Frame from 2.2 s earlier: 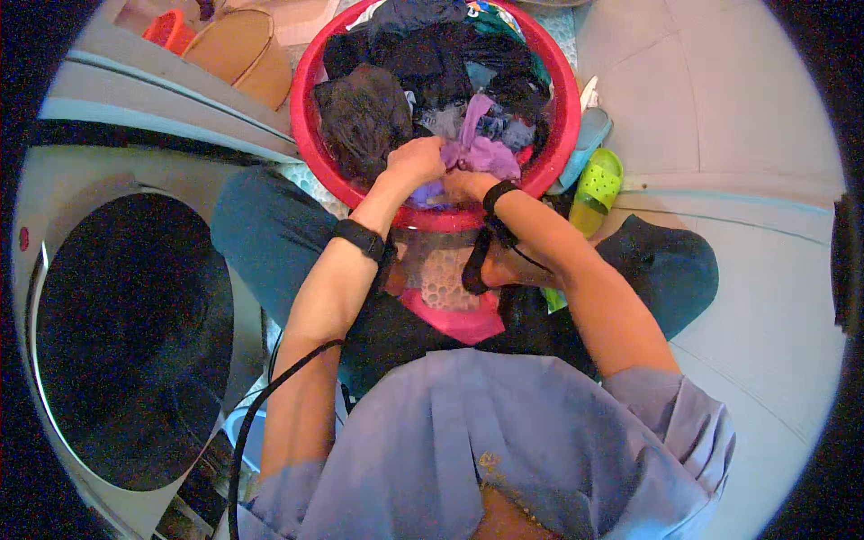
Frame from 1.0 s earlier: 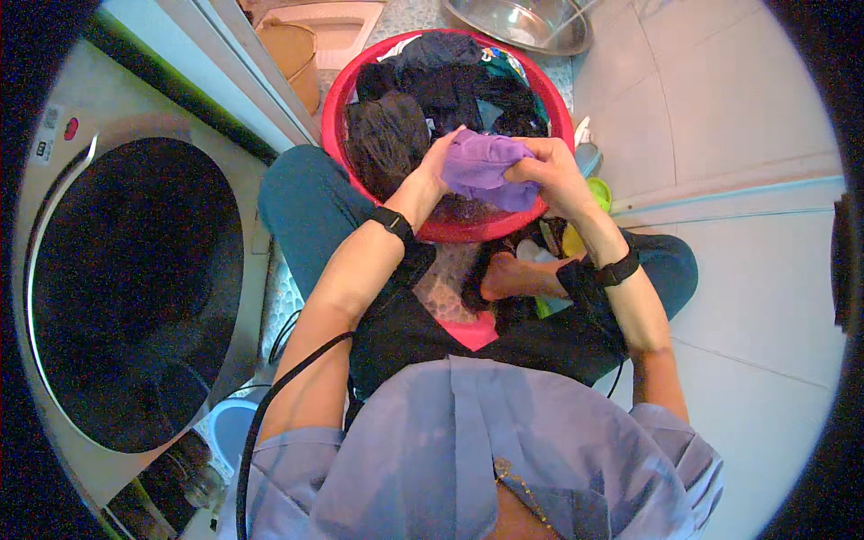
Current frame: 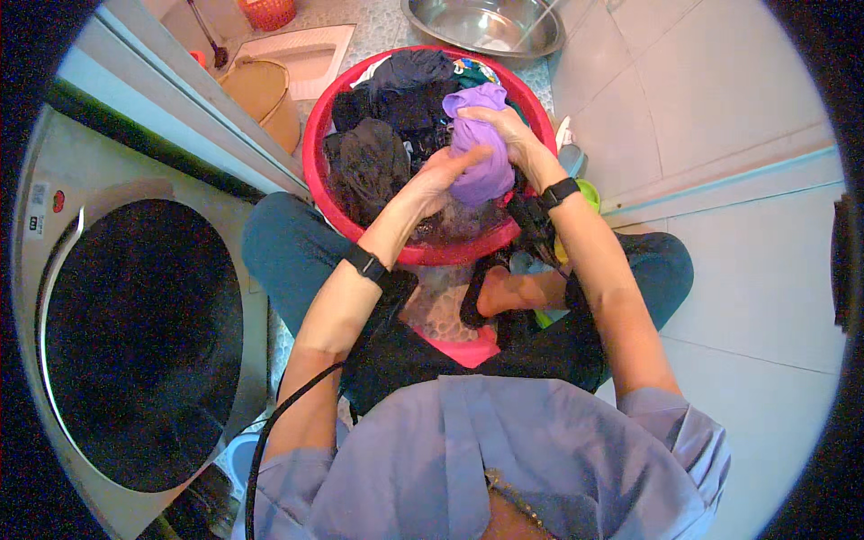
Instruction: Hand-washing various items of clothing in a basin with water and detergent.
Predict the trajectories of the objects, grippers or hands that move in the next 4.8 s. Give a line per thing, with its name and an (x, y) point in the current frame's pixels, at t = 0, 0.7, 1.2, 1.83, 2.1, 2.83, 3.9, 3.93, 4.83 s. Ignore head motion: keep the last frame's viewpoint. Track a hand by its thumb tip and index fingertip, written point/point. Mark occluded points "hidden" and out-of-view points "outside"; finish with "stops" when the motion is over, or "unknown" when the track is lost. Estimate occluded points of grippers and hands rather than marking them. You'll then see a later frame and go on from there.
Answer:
purple garment: (481, 146) (453, 166) (468, 127) (463, 142) (466, 158) (456, 126) outside stops
teal garment with beige trim: (475, 73) (475, 73) (475, 73) (475, 73) (475, 73) (475, 73) (475, 73) (475, 73) (421, 63)
left hand: (475, 138)/(488, 148) (464, 173)/(441, 145) (431, 135)/(457, 133) (487, 180)/(478, 147) (476, 198)/(456, 167) (432, 153)/(395, 141) (405, 166)/(399, 162) (409, 164)/(404, 160) (468, 212)/(468, 210)
right hand: (467, 110)/(461, 108) (450, 143)/(440, 139) (539, 117)/(484, 103) (460, 117)/(462, 114) (458, 144)/(461, 141) (485, 96)/(460, 94) (433, 147)/(434, 139) (437, 126)/(438, 119) (444, 93)/(454, 97)

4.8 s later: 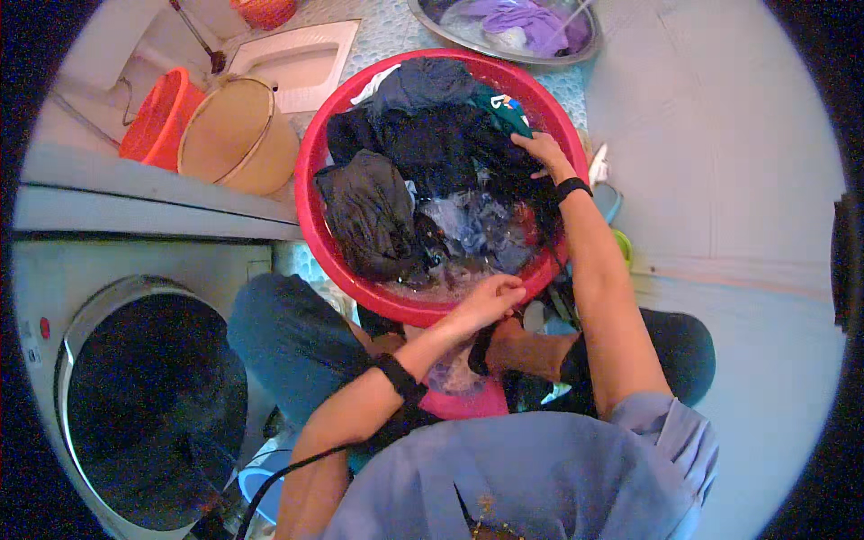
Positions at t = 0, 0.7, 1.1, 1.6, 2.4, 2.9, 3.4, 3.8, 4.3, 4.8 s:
teal garment with beige trim: (502, 111) (476, 235) (448, 265) (460, 236) (470, 211) (457, 216) (452, 246) (486, 240) (461, 244) (454, 238)
left hand: (521, 290)/(518, 282) (435, 180)/(465, 188) (426, 190)/(462, 215) (458, 219)/(458, 201) (452, 260)/(452, 244) (453, 225)/(450, 210) (430, 184)/(456, 197) (467, 180)/(485, 189) (434, 173)/(458, 182) (436, 157)/(453, 165)
right hand: (513, 141)/(520, 144) (501, 180)/(501, 172) (415, 269)/(421, 263) (484, 208)/(491, 213) (468, 227)/(461, 202) (470, 215)/(481, 195) (425, 236)/(440, 233) (491, 194)/(488, 198) (417, 220)/(429, 212) (462, 192)/(464, 169)

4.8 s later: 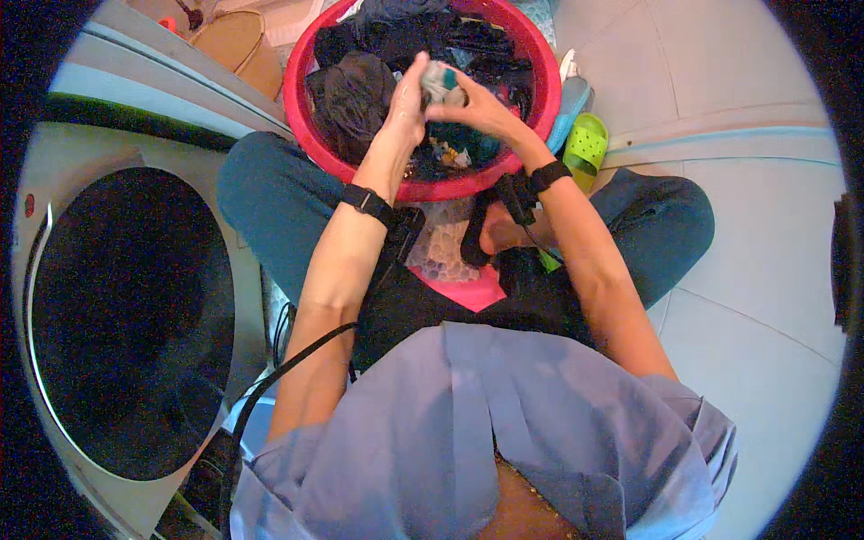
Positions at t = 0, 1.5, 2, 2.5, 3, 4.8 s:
teal garment with beige trim: (450, 111) (451, 106) (506, 78) (465, 108) (444, 114) (450, 131)
left hand: (415, 59)/(434, 67) (435, 90)/(465, 92) (466, 50)/(467, 54) (468, 114)/(474, 121) (414, 95)/(417, 94) (435, 119)/(436, 122)
right hand: (449, 88)/(446, 74) (440, 54)/(423, 73) (539, 58)/(550, 58) (474, 164)/(456, 121) (448, 181)/(452, 167) (469, 164)/(456, 154)

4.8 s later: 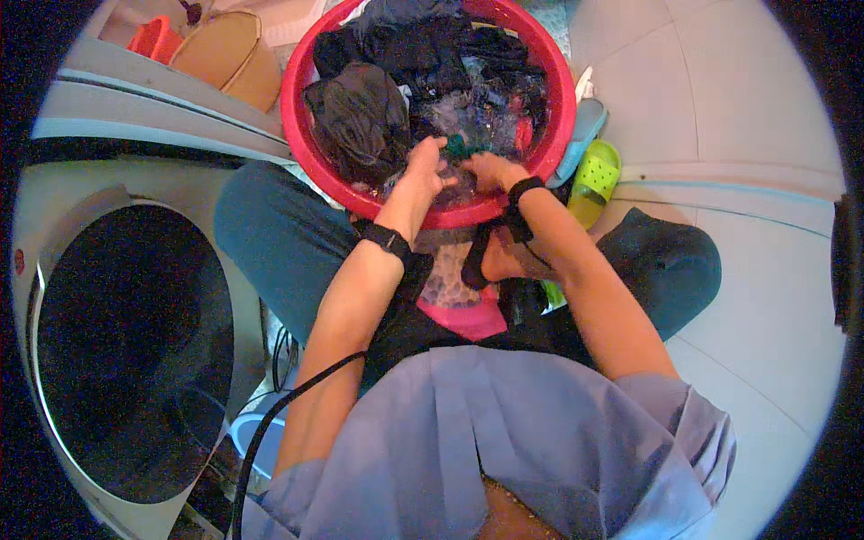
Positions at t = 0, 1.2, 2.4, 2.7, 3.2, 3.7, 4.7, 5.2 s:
teal garment with beige trim: (458, 148) (451, 77) (469, 140) (474, 192) (454, 227) (343, 153) (475, 90) (509, 215)
left hand: (444, 138)/(444, 139) (462, 71)/(492, 73) (504, 130)/(471, 100) (501, 78)/(514, 98) (491, 113)/(480, 110) (379, 77)/(373, 74) (485, 116)/(490, 85) (488, 210)/(511, 194)
right hand: (474, 182)/(461, 169) (544, 86)/(530, 93) (458, 87)/(472, 78) (517, 57)/(490, 46) (420, 69)/(429, 59) (390, 61)/(398, 24) (465, 45)/(446, 43) (454, 150)/(452, 144)

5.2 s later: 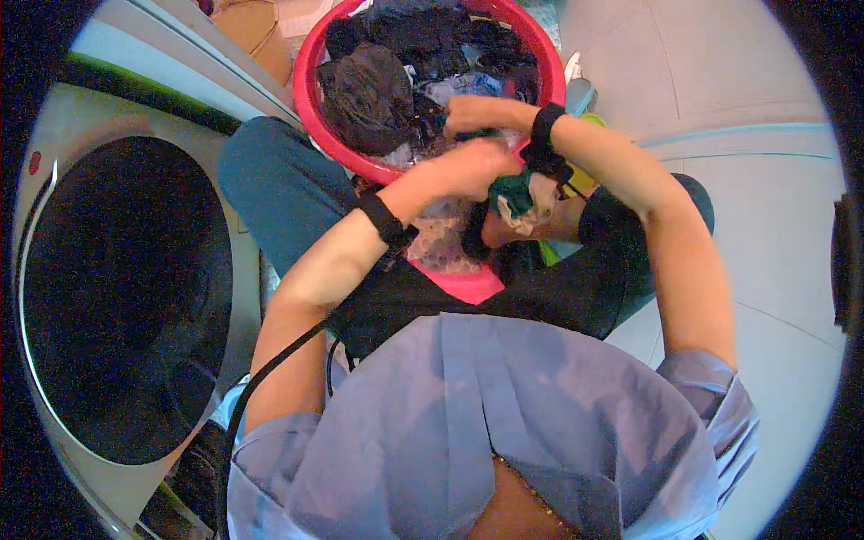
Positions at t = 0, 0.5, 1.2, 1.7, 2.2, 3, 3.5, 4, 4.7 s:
teal garment with beige trim: (513, 182) (455, 120) outside outside stops
gray-blue underwear: (466, 88) (466, 88) (466, 88) (466, 88) (454, 131) (477, 113) (469, 131) (484, 136) (470, 132)
left hand: (491, 191)/(512, 176) (464, 123)/(456, 120) (387, 100)/(393, 109) (392, 116)/(398, 117) (509, 362)/(520, 348) (546, 347)/(559, 351) (400, 132)/(397, 116) (412, 158)/(397, 121) (416, 129)/(415, 130)
right hand: (458, 139)/(455, 135) (478, 147)/(451, 147) outside (463, 140)/(464, 139) (485, 123)/(484, 127) (445, 126)/(431, 110) (466, 157)/(464, 153) (511, 156)/(507, 152) (463, 155)/(458, 148)

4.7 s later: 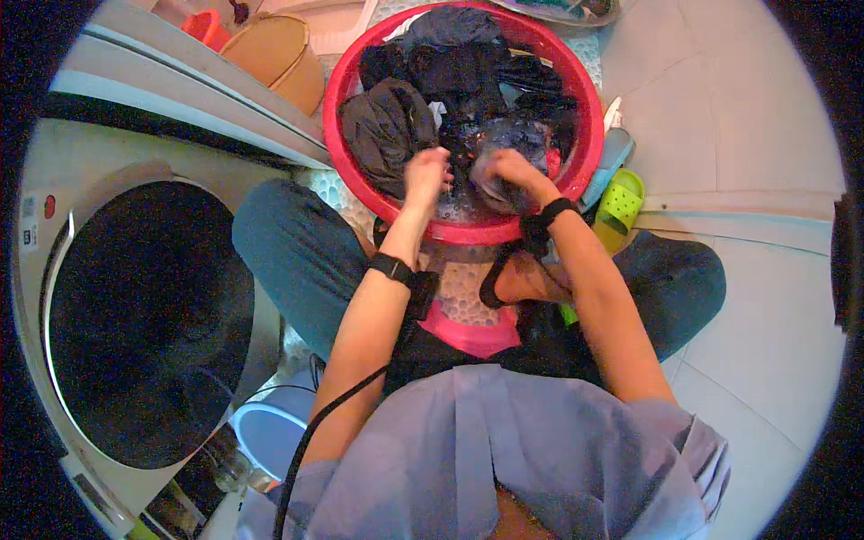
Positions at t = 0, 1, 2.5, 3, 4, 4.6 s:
gray-blue underwear: (504, 162) (485, 194) (505, 178) (506, 176) (512, 34) outside
left hand: (442, 153)/(440, 153) (482, 197)/(485, 200) (479, 152)/(508, 160) (517, 169)/(520, 161) (444, 194)/(430, 171) (410, 194)/(384, 174)
right hand: (490, 179)/(484, 171) (500, 204)/(505, 194) (494, 156)/(501, 159) (497, 131)/(482, 127) (544, 9)/(517, 17) (409, 162)/(411, 135)

